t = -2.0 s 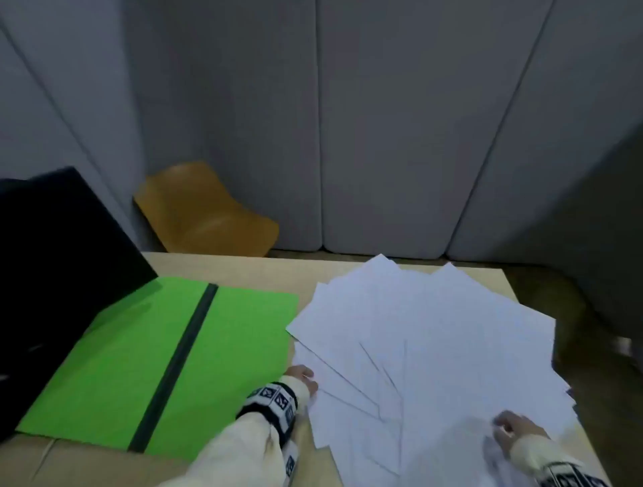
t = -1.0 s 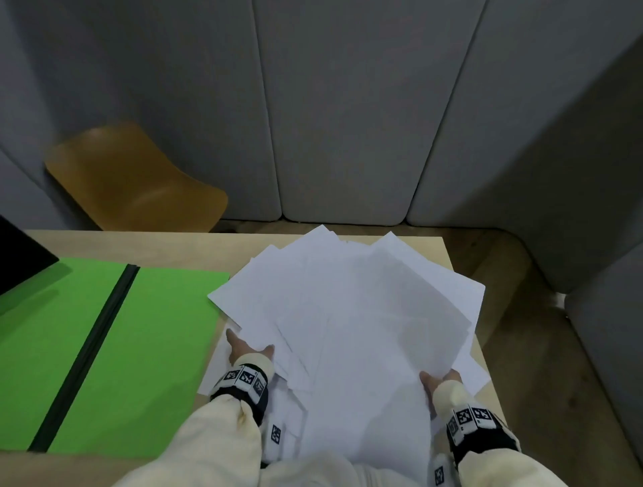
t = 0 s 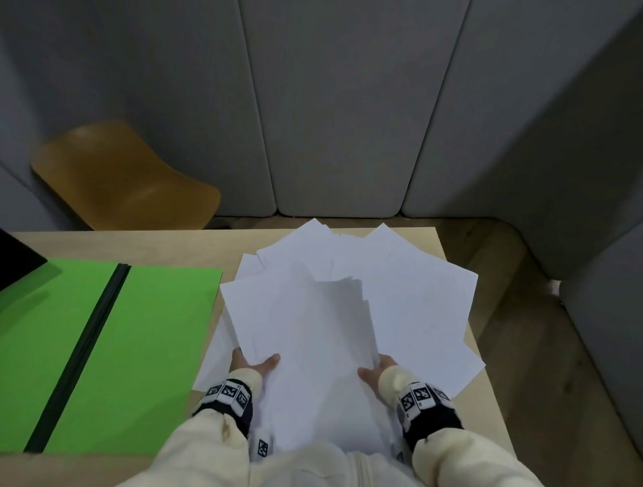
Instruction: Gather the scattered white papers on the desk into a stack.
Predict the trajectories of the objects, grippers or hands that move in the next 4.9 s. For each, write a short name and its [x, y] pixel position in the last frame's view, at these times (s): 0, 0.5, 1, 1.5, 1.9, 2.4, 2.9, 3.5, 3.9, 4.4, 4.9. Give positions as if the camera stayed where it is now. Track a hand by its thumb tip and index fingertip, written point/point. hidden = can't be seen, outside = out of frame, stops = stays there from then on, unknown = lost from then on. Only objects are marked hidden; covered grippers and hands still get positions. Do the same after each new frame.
stack of white papers: [332, 336] [340, 339] [339, 342] [335, 340] [335, 343] [338, 337] [337, 335] [340, 337] [345, 334] [347, 332] [340, 332]
left hand: [276, 356]/[241, 356] [267, 367]/[246, 355] [265, 369]/[249, 360] [271, 366]/[261, 361] [251, 362]/[240, 355] [266, 355]/[252, 348] [280, 347]/[268, 337] [285, 344]/[273, 342] [302, 347]/[301, 342] [279, 346]/[267, 333] [293, 337]/[288, 348]
right hand: [365, 369]/[375, 360] [447, 376]/[483, 375] [428, 372]/[437, 374] [409, 361]/[418, 359] [425, 358]/[429, 358] [408, 355]/[417, 348] [401, 349]/[415, 344] [409, 322]/[418, 329] [383, 351]/[414, 349] [409, 345]/[421, 336] [391, 326]/[413, 340]

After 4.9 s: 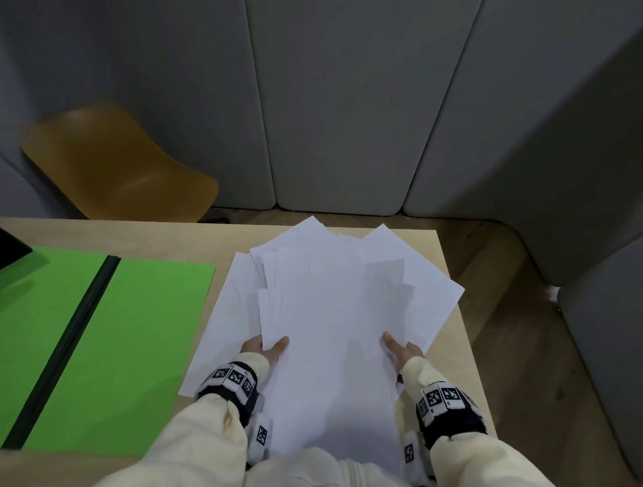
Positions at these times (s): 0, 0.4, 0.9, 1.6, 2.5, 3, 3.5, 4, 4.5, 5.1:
stack of white papers: [334, 336] [326, 336] [319, 332] [324, 332] [327, 334] [323, 332] [325, 332] [334, 334] [313, 324] [318, 338]
left hand: [285, 340]/[279, 350] [271, 348]/[251, 338] [241, 353]/[235, 347] [277, 353]/[241, 344] [277, 361]/[246, 347] [278, 361]/[245, 348] [278, 360]/[247, 345] [284, 357]/[270, 351] [241, 330]/[227, 323] [255, 339]/[228, 328]
right hand: [386, 333]/[408, 347] [398, 333]/[397, 333] [391, 347]/[406, 340] [401, 346]/[404, 341] [413, 331]/[418, 326] [396, 336]/[398, 331] [398, 350]/[397, 346] [401, 326]/[415, 341] [392, 322]/[405, 332] [396, 354]/[401, 342]

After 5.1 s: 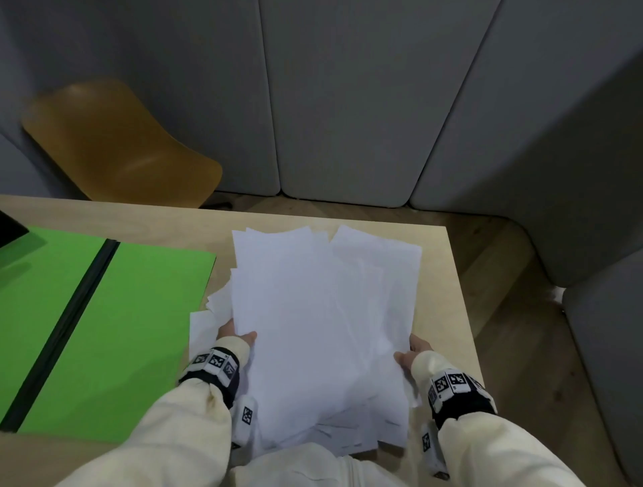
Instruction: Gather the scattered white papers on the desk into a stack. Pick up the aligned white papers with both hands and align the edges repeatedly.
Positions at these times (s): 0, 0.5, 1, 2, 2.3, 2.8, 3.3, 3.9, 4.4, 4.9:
stack of white papers: [320, 333] [330, 341] [337, 342] [344, 345] [346, 333] [332, 321] [295, 253] [333, 341] [348, 334] [353, 332]
left hand: [255, 332]/[228, 319] [271, 334]/[264, 328] [243, 378]/[192, 363] [276, 326]/[252, 335] [274, 308]/[263, 309] [252, 266]/[251, 260] [193, 196]/[176, 219] [265, 329]/[245, 328] [257, 318]/[233, 324] [263, 316]/[247, 313]
right hand: [399, 353]/[404, 341] [387, 351]/[407, 352] [404, 356]/[418, 356] [392, 366]/[427, 371] [392, 355]/[414, 366] [388, 361]/[411, 364] [395, 359]/[405, 352] [388, 340]/[413, 355] [393, 361]/[415, 361] [397, 358]/[421, 366]

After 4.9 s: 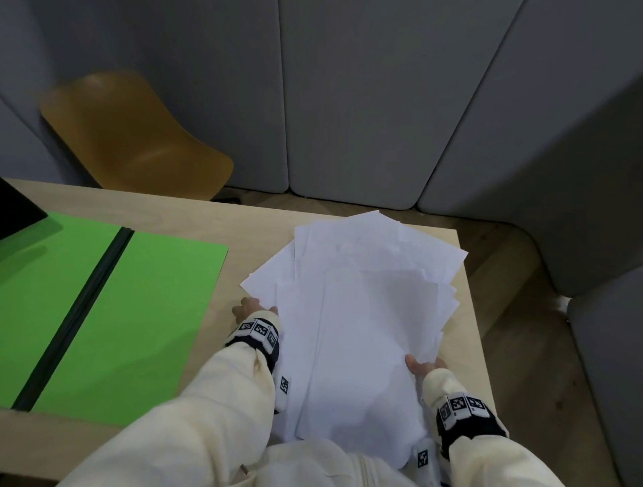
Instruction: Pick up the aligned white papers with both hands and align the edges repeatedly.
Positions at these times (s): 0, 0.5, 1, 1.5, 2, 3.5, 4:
stack of white papers: [362, 329] [375, 323] [366, 335] [355, 342] [335, 339] [339, 332] [334, 331]
left hand: [272, 310]/[257, 306] [299, 309]/[258, 305] [291, 295]/[280, 298] [274, 300]/[263, 298] [280, 320]/[252, 324] [291, 320]/[261, 306] [287, 323]/[254, 315]
right hand: [405, 357]/[428, 366] [427, 358]/[450, 372] [418, 365]/[443, 368] [411, 364]/[423, 364] [412, 340]/[409, 340] [407, 354]/[407, 350] [409, 332]/[406, 337]

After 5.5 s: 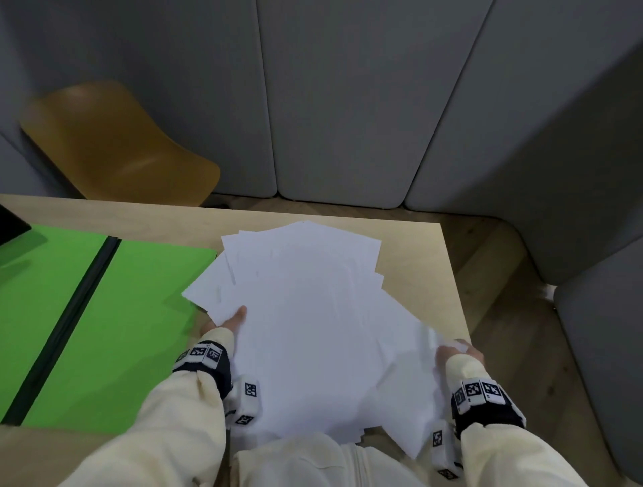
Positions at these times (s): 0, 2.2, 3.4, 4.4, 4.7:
stack of white papers: [311, 331] [314, 299] [345, 321] [352, 204] [343, 226]
left hand: [246, 312]/[210, 322] [254, 307]/[233, 304] [295, 331]/[279, 344] [307, 260]/[280, 252] [304, 269]/[273, 258]
right hand: [445, 348]/[445, 347] [414, 351]/[406, 334] [375, 369]/[395, 343] [395, 266]/[421, 269] [396, 281]/[417, 266]

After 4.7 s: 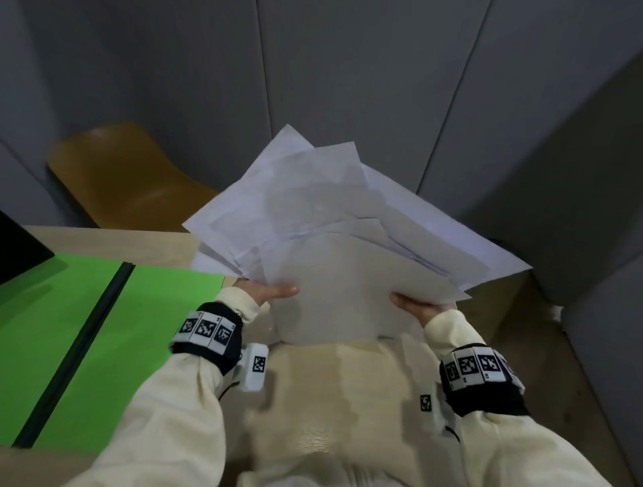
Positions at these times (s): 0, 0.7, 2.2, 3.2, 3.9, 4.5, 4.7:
stack of white papers: [344, 246] [335, 250] [344, 253] [350, 266] [351, 276] [346, 281] [350, 283]
left hand: [308, 286]/[279, 277] [296, 281]/[276, 264] [316, 251]/[287, 241] [313, 205]/[282, 200] [308, 235]/[294, 233] [301, 212]/[288, 236] [302, 209]/[289, 235]
right hand: [395, 297]/[415, 283] [396, 286]/[419, 264] [384, 272]/[402, 266] [386, 256]/[398, 259] [404, 221]/[416, 215] [377, 287]/[387, 258] [391, 276]/[398, 281]

